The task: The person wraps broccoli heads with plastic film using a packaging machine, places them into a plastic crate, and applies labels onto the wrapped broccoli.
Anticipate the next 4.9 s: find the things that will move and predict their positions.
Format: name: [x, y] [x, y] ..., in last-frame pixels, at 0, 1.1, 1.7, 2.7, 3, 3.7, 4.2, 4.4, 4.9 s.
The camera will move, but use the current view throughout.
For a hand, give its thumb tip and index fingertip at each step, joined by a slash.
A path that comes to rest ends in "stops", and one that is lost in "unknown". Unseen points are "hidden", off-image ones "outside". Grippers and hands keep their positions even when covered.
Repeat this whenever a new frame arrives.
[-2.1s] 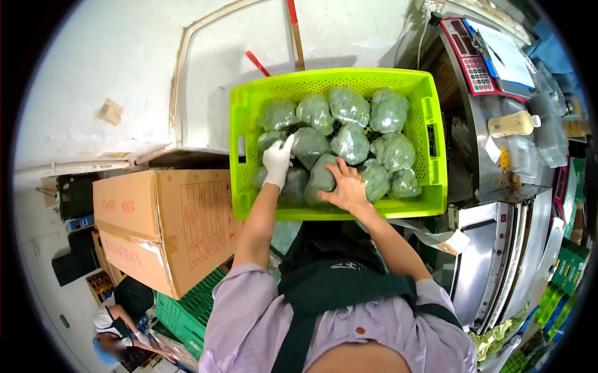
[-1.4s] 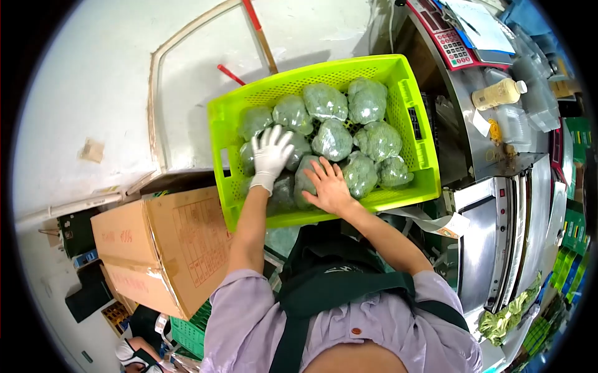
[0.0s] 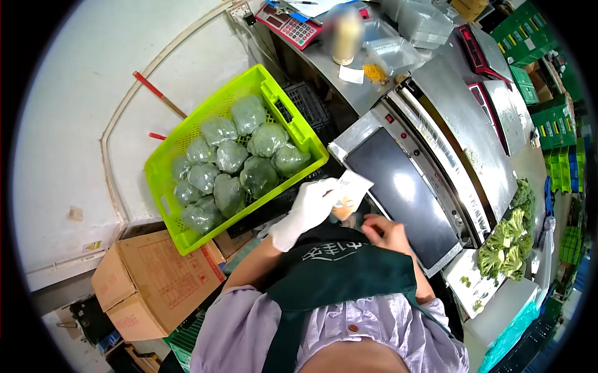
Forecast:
strip of printed labels: [349, 194] [234, 212] [221, 202] [252, 223] [242, 237] [211, 213] [222, 212] [223, 213] [209, 218]
white and orange label sticker: hidden hidden hidden hidden hidden hidden [211, 182] [200, 116] [211, 125]
left hand: [340, 191]/[340, 188] [228, 221]/[236, 217] [218, 209]/[222, 205] [243, 219]/[237, 205] [240, 231]/[230, 239] [202, 211]/[204, 204] [224, 212]/[219, 208] [224, 220]/[225, 213] [206, 224]/[210, 218]
right hand: [363, 229]/[367, 220] [245, 105]/[250, 96] [228, 124]/[232, 111] [262, 235]/[265, 224] [243, 227]/[245, 217] [209, 212]/[212, 201] [206, 172]/[210, 169] [196, 106]/[204, 106] [201, 115]/[212, 102]

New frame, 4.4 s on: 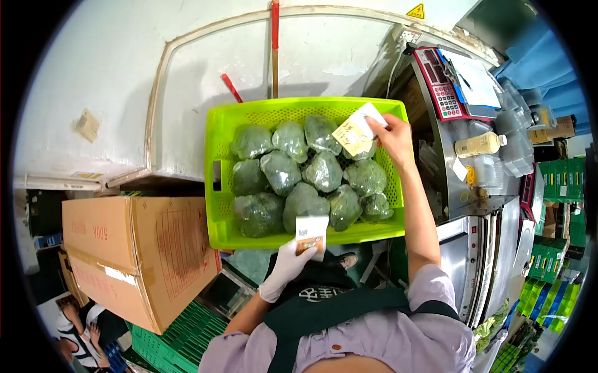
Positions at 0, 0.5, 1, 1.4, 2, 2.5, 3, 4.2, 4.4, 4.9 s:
strip of printed labels: [310, 238] [288, 234] [301, 234] [304, 245] [274, 241] [278, 241] [282, 240] [249, 232] [254, 231] [284, 251]
white and orange label sticker: [359, 130] [327, 127] stops
left hand: [315, 250]/[313, 240] [291, 245]/[291, 235] [301, 246]/[302, 235] [299, 239]/[295, 232] [274, 250]/[271, 239] unknown
right hand: [368, 119]/[368, 122] [326, 110]/[341, 104] [318, 171]/[313, 167] [320, 230]/[318, 228] [289, 132]/[298, 122] [272, 140]/[279, 123] [289, 236]/[290, 229] [237, 143]/[251, 121] [247, 182]/[244, 183] [310, 176]/[309, 179]

